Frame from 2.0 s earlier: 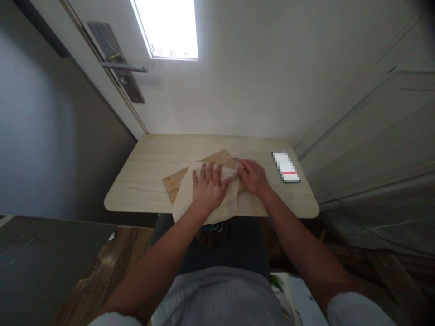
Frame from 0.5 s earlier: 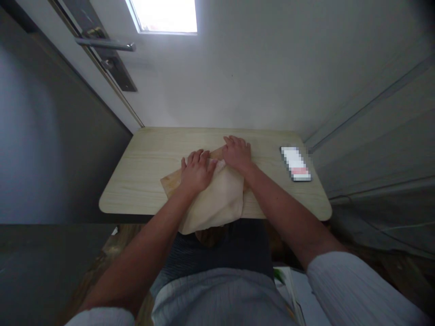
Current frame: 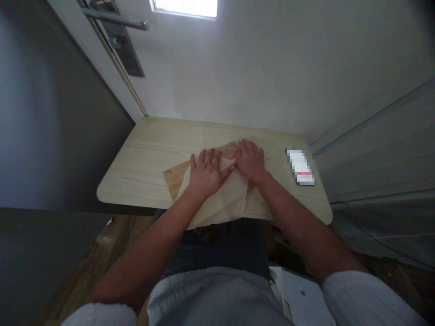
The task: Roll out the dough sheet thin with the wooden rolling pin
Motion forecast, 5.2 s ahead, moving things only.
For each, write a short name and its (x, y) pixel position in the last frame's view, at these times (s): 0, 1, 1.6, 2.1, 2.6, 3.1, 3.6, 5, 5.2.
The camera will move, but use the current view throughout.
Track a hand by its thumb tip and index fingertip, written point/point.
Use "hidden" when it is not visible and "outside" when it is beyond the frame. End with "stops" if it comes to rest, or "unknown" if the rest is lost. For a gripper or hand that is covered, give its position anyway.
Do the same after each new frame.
wooden rolling pin: (228, 164) (224, 161) (221, 158) (222, 159) (214, 156) (212, 155) (224, 160) (241, 190) (246, 190)
left hand: (233, 168)/(221, 152) (222, 158)/(210, 145) (218, 151)/(209, 144) (226, 158)/(211, 147) (207, 150)/(203, 142) (204, 149)/(203, 146) (228, 165)/(221, 154) (251, 165)/(250, 153) (259, 162)/(257, 151)
right hand: (239, 150)/(238, 144) (236, 147)/(235, 145) (229, 143)/(230, 139) (232, 145)/(231, 136) (221, 139)/(221, 132) (218, 136)/(218, 132) (234, 149)/(233, 143) (250, 211)/(253, 217) (256, 207)/(257, 211)

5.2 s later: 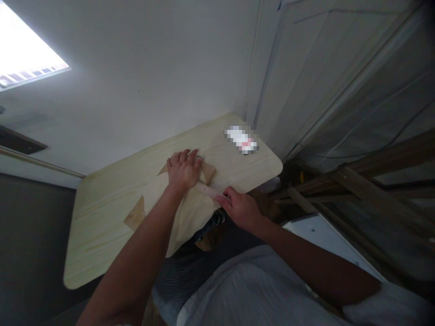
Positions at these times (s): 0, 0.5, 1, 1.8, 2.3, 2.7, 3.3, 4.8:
wooden rolling pin: (204, 188) (197, 193) (204, 185) (204, 180) (201, 183) (201, 182) (206, 179) (209, 173)
left hand: (200, 160)/(197, 150) (190, 172)/(188, 163) (201, 157)/(199, 151) (191, 158)/(193, 150) (191, 159)/(192, 154) (192, 158)/(191, 152) (194, 156)/(194, 151) (194, 155)/(193, 148)
right hand: (217, 197)/(224, 199) (211, 207)/(213, 201) (220, 196)/(220, 196) (223, 195)/(225, 192) (219, 201)/(220, 193) (219, 202)/(220, 193) (225, 191)/(228, 192) (227, 180)/(229, 173)

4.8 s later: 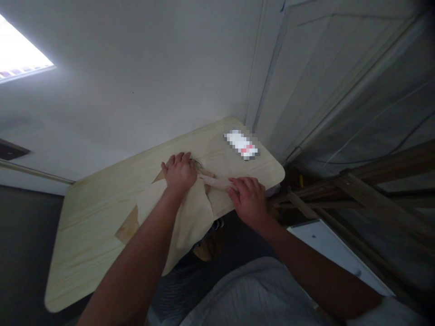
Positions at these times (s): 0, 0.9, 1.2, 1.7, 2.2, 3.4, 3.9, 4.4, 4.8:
wooden rolling pin: (208, 180) (245, 174) (238, 176) (190, 195) (186, 212) (185, 219) (187, 211) (185, 212) (189, 211)
pale dough sheet: (178, 217) (178, 217) (159, 221) (158, 214) (163, 211) stops
left hand: (192, 161)/(191, 153) (221, 180)/(219, 175) (221, 193)/(222, 191) (211, 241)/(221, 234) (167, 190)/(167, 179) (168, 195)/(167, 184) (177, 176)/(175, 166) (171, 176)/(174, 171) (179, 187)/(180, 173)
right hand: (228, 189)/(229, 181) (256, 189)/(267, 201) (249, 193)/(260, 205) (209, 206)/(221, 209) (207, 219)/(219, 215) (205, 234)/(217, 227) (207, 225)/(217, 220) (205, 231)/(210, 221) (206, 231)/(211, 220)

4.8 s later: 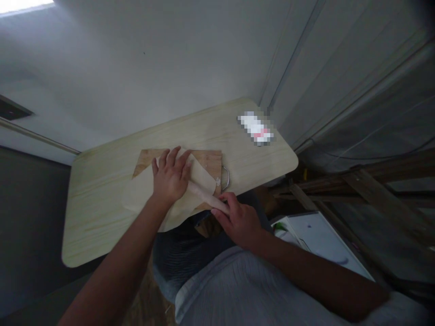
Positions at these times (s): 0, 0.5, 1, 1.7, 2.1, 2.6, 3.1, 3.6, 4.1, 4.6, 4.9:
wooden rolling pin: (198, 190) (207, 184) (201, 189) (209, 181) (206, 183) (213, 175) (209, 180) (214, 172) (222, 157) (237, 166) (224, 168)
left hand: (189, 166)/(189, 152) (203, 149)/(202, 138) (193, 160)/(195, 150) (203, 147)/(202, 142) (201, 151)/(201, 146) (210, 138)/(206, 140) (203, 149)/(202, 148) (211, 136)/(206, 139) (207, 117)/(208, 115) (228, 192)/(227, 188) (224, 201)/(227, 198)
right hand: (214, 210)/(219, 201) (221, 199)/(223, 188) (218, 208)/(219, 199) (225, 198)/(226, 191) (223, 202)/(225, 193) (233, 183)/(232, 184) (227, 198)/(227, 189) (235, 179)/(236, 183) (239, 175)/(241, 181) (251, 181)/(251, 185) (241, 184)/(241, 186)

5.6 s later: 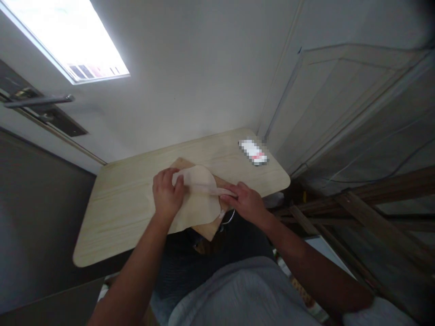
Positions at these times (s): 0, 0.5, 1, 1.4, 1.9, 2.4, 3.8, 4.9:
wooden rolling pin: (202, 187) (201, 190) (203, 184) (208, 181) (205, 188) (212, 184) (208, 195) (216, 176)
left hand: (183, 179)/(183, 174) (185, 181)/(184, 169) (189, 171)/(189, 161) (191, 164)/(192, 157) (191, 172)/(189, 164) (201, 164)/(199, 157) (196, 183)/(193, 171) (210, 151)/(205, 150)
right hand: (223, 196)/(223, 188) (223, 186)/(228, 180) (224, 178)/(228, 178) (225, 185)/(229, 182) (226, 195)/(228, 187) (228, 190)/(230, 184) (230, 206)/(230, 198) (232, 182)/(233, 180)

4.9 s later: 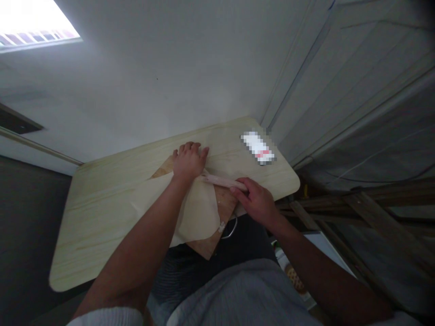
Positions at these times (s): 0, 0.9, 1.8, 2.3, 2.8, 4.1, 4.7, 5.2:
wooden rolling pin: (215, 179) (207, 195) (200, 166) (200, 167) (199, 199) (187, 193) (191, 208) (194, 201)
left hand: (207, 149)/(201, 146) (193, 206)/(177, 187) (184, 153)/(179, 146) (184, 155)/(181, 150) (190, 204)/(184, 189) (166, 184)/(161, 173) (173, 204)/(167, 188) (177, 183)/(170, 169)
right hand: (234, 189)/(235, 184) (229, 197)/(232, 187) (217, 151)/(222, 157) (219, 154)/(223, 160) (216, 203)/(226, 195) (208, 189)/(212, 179) (214, 208)/(215, 196) (217, 205)/(219, 193)

